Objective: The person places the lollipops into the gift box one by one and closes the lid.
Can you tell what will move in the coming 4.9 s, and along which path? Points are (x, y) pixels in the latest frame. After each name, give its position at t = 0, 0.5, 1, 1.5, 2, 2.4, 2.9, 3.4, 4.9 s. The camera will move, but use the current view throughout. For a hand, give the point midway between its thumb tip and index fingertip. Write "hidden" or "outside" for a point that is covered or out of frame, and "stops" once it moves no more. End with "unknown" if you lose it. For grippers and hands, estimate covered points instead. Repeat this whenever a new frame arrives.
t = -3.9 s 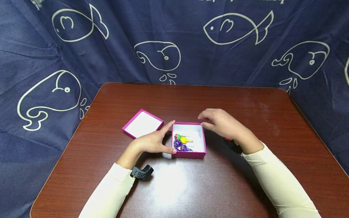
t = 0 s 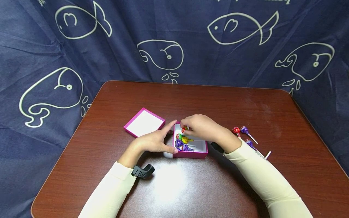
red and yellow lollipop: (185, 129) (184, 133) (183, 133) (183, 133) (183, 133) (183, 134) (184, 133) (178, 131) (179, 131)
right hand: (187, 134) (187, 136) (187, 134) (186, 135) (189, 135) (186, 137) (186, 137) (185, 139) (187, 142)

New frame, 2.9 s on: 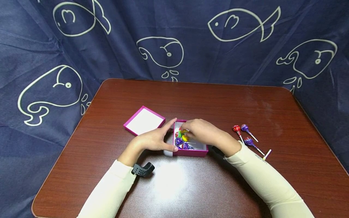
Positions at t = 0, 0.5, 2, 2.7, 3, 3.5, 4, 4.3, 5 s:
right hand: (186, 135) (185, 137) (187, 140) (186, 140) (187, 134) (213, 120) (234, 125) (238, 129) (234, 128)

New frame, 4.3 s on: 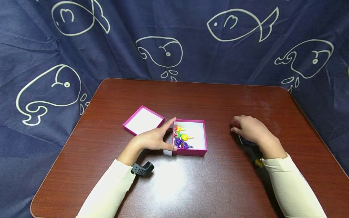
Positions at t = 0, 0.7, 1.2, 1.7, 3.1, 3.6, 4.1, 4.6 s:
red lollipop: (234, 125) (230, 126) (218, 122) (205, 120) (182, 131) stops
right hand: (237, 128) (233, 127) (221, 124) (208, 122) (186, 133) (189, 132) (222, 116) (235, 118)

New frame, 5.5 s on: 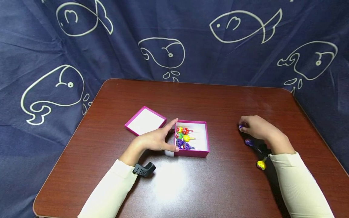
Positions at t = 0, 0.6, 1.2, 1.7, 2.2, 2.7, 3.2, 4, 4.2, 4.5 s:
purple lollipop: (242, 127) (233, 124) (221, 126) (211, 126) (198, 130) (187, 134) (183, 140) (181, 145) stops
right hand: (243, 129) (235, 126) (224, 127) (213, 128) (200, 132) (189, 137) (186, 142) (184, 146) (185, 145) (193, 140)

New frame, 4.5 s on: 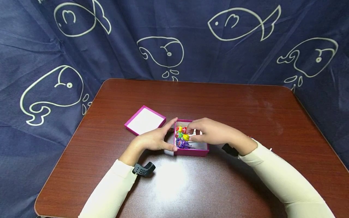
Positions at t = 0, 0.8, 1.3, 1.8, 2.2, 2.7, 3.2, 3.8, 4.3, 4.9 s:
purple lollipop: hidden hidden (248, 139) (243, 135) (235, 131) (220, 129) (208, 128) (190, 132) (183, 136) (181, 137)
right hand: (193, 138) (237, 134) (249, 141) (245, 137) (237, 134) (223, 131) (210, 130) (192, 135) (186, 138) (183, 139)

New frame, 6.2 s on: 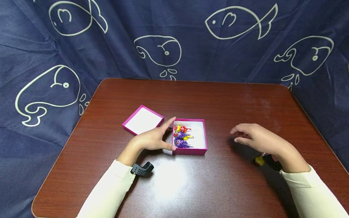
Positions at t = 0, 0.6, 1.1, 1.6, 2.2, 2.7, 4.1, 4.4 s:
yellow lollipop: (259, 160) (259, 160) (259, 161) (249, 150) (222, 133) (204, 127) (181, 126) (180, 127)
right hand: (236, 138) (255, 152) (259, 159) (250, 152) (225, 135) (206, 128) (182, 129) (182, 130)

